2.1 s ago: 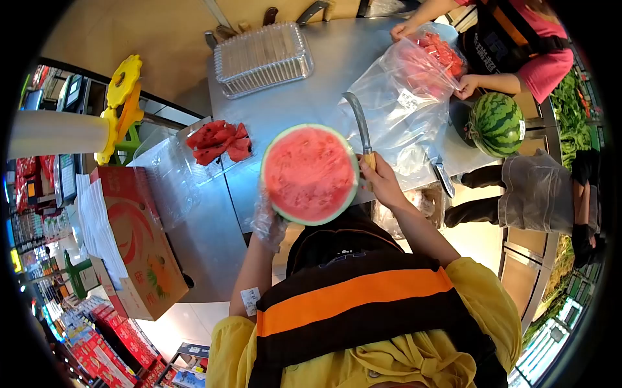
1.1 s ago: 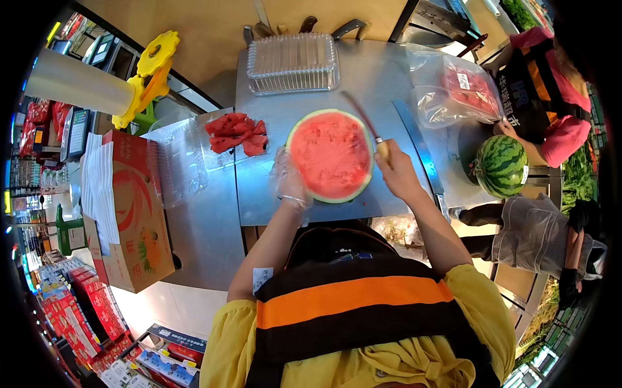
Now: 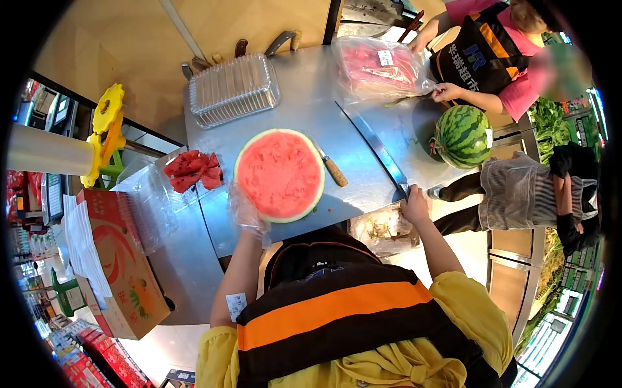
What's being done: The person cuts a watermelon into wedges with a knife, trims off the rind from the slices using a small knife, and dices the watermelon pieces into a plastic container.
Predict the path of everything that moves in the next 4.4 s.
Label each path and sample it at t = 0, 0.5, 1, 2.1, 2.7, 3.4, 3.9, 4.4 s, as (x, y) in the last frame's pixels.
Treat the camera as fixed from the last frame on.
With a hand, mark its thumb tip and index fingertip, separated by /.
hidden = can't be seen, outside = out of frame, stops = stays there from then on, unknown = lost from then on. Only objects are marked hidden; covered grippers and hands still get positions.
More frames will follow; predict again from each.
watermelon piece: (279, 176) (281, 173) (281, 172) (281, 204) (283, 191) (270, 195) (257, 198) (258, 201)
long knife with dark handle: (377, 149) (295, 165) (264, 177) (296, 181) (273, 185) (281, 189) (274, 190) (379, 199)
left hand: (237, 180)/(249, 169) (238, 178)/(247, 171) (236, 179)/(244, 171) (239, 173)/(246, 170) (242, 216)/(255, 204) (241, 206)/(249, 197) (223, 206)/(236, 193) (223, 204)/(220, 194)
right hand: (405, 200)/(411, 193) (358, 212)/(362, 217) (331, 215)/(339, 222) (346, 215)/(346, 219) (338, 229)/(343, 231) (319, 220)/(323, 220) (324, 226)/(331, 223) (393, 262)/(399, 252)

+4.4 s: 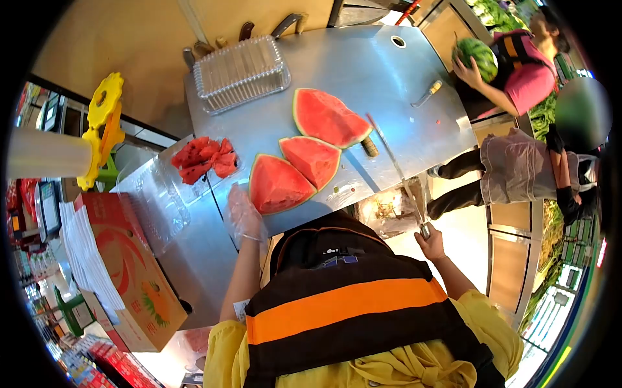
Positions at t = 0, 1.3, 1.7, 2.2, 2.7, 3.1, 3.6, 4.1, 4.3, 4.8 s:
watermelon wedge: (328, 117) (373, 112) (369, 114) (357, 124) (351, 108) (342, 110) stops
long knife with dark handle: (399, 175) (402, 81) (378, 119) (382, 144) (405, 83) (390, 64) (353, 84) stops
white price sticker: (241, 310) (241, 310) (241, 310) (241, 310) (241, 310) (241, 310) (203, 343) (149, 333) (26, 225) hidden
roll of clear plastic bags: (49, 153) (49, 153) (49, 153) (49, 153) (49, 153) (49, 153) (49, 153) (49, 153) (49, 153) (24, 169)
left hand: (244, 190)/(237, 181) (365, 124)/(347, 108) (338, 116)/(344, 115) (340, 124)/(335, 127) (334, 106)/(325, 109) (266, 90)/(267, 90) (164, 185)/(166, 182) (126, 251)/(133, 241) (138, 278)/(144, 265) (148, 310)/(152, 295)
right hand: (416, 236)/(420, 225) (417, 141)/(418, 137) (418, 162)/(418, 177) (409, 174)/(407, 177) (428, 126)/(434, 130) (410, 98)/(409, 91) (198, 314)/(178, 319) (158, 309)/(150, 315) (33, 194)/(36, 181) unknown

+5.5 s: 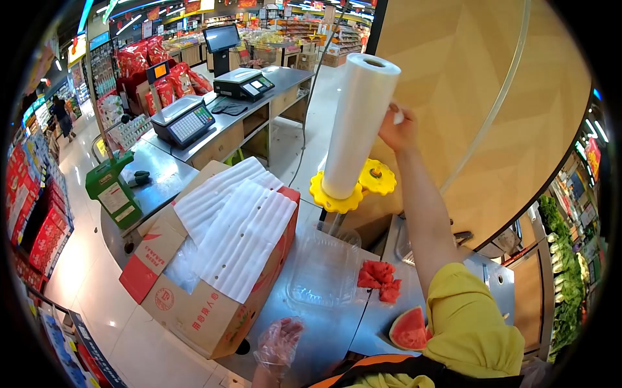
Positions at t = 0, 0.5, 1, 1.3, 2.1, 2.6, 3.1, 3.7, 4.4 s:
white price sticker: (398, 116) (334, 244) (346, 177) (359, 164) (390, 168) (337, 184) (275, 240) (274, 385) (332, 165)
roll of clear plastic bags: (358, 126) (337, 140) (358, 127) (363, 128) (357, 128) (355, 124) (360, 130) (382, 135) (391, 128)
left hand: (274, 323)/(288, 322) (282, 317)/(295, 315) (276, 324)/(290, 321) (284, 326)/(297, 323) (298, 285)/(300, 280) (299, 284)/(303, 281) (287, 307)/(293, 306) (292, 309)/(296, 307) (283, 318)/(292, 317)
right hand: (405, 107)/(400, 109) (341, 243)/(342, 237) (356, 179)/(357, 174) (367, 168)/(370, 166) (397, 173)/(394, 167) (349, 190)/(353, 189) (300, 245)/(307, 241) (314, 382)/(313, 380) (362, 168)/(357, 153)

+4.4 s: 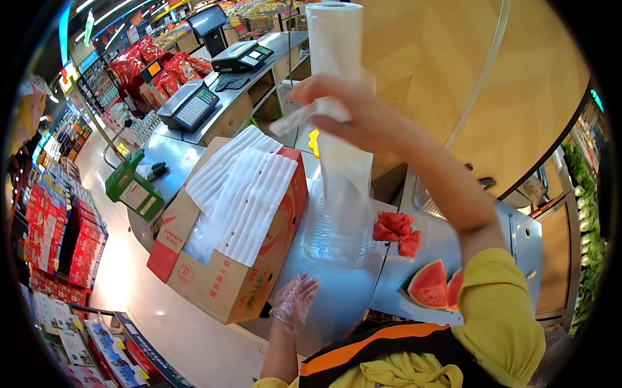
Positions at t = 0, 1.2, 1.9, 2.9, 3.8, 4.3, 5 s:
watermelon piece: (429, 286) (429, 286) (429, 286) (453, 286) (442, 285) (448, 285) (450, 278)
small curved knife with wooden handle: (528, 277) (528, 277) (528, 277) (528, 277) (522, 284) (527, 255) (482, 228)
roll of clear plastic bags: (337, 68) (339, 80) (333, 73) (347, 88) stops
left hand: (294, 278)/(305, 277) (296, 283)/(306, 280) (304, 283)/(313, 283) (436, 288)/(415, 273) (432, 289)/(416, 265) (441, 286)/(419, 268) (444, 282)/(422, 265)
right hand: (311, 117)/(306, 102) (374, 123)/(377, 115) (363, 94)/(375, 92) (510, 293)/(514, 290) (529, 282)/(530, 277) (527, 262)/(531, 259) (481, 232)/(481, 224)

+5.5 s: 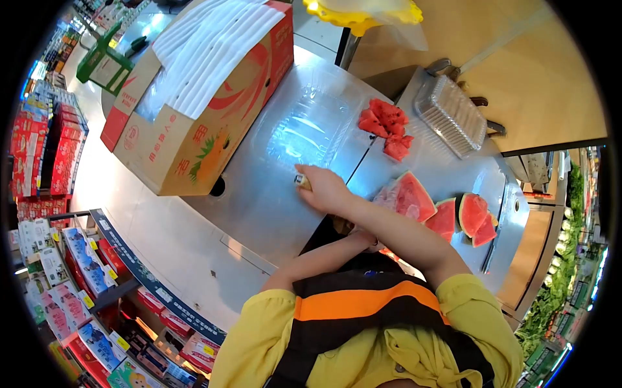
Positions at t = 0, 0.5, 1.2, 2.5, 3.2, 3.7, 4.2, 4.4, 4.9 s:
watermelon piece: (413, 198) (413, 202) (413, 207) (429, 219) (433, 217) (426, 214) (428, 222) (429, 226) (432, 225)
small curved knife with wooden handle: (300, 179) (453, 235) (429, 272) (429, 242) (419, 238) (414, 242) (423, 244) (429, 251) (431, 255)
empty clear plastic container: (309, 131) (299, 140) stops
left hand: (399, 233)/(401, 202) (419, 208)/(407, 171) (407, 200)/(395, 171) (414, 211)/(414, 179) (419, 211)/(417, 181) (416, 209)/(410, 180) (422, 219)/(410, 190) (417, 220)/(418, 188) (427, 217)/(413, 186)
right hand: (303, 187)/(302, 166) (441, 251)/(443, 247) (420, 276)/(426, 271) (419, 249)/(419, 249) (409, 243)/(404, 245) (403, 242)/(398, 246) (416, 245)/(408, 249) (422, 253)/(416, 257) (420, 268)/(417, 263)

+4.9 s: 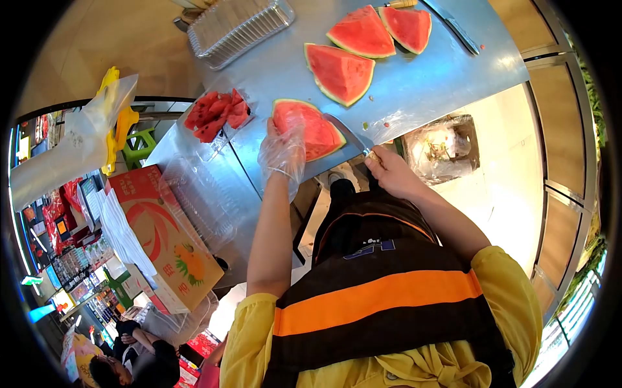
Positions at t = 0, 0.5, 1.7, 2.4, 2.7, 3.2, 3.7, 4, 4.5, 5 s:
watermelon piece: (307, 130) (307, 129) (320, 132) (316, 132) (316, 132) (315, 129) (316, 129) (316, 132) (319, 131) (314, 134)
small curved knife with wooden handle: (356, 142) (343, 139) (339, 155) (366, 148) (359, 144) (351, 145) (345, 152) (350, 152) (338, 165) (341, 161)
left hand: (303, 124)/(270, 120) (299, 123)/(262, 126) (291, 114)/(244, 115) (311, 120)/(286, 101) (313, 118)/(280, 109) (307, 121)/(273, 111) (308, 116)/(280, 113) (298, 116)/(280, 116) (296, 118)/(287, 119) (294, 129)/(294, 124)
right hand: (367, 162)/(367, 155) (346, 152)/(352, 150) (335, 162)/(342, 171) (371, 169)/(369, 167) (361, 163)/(362, 159) (351, 162)/(356, 160) (344, 163)/(350, 163) (348, 160)/(353, 167) (334, 169)/(339, 170) (340, 174)/(349, 167)

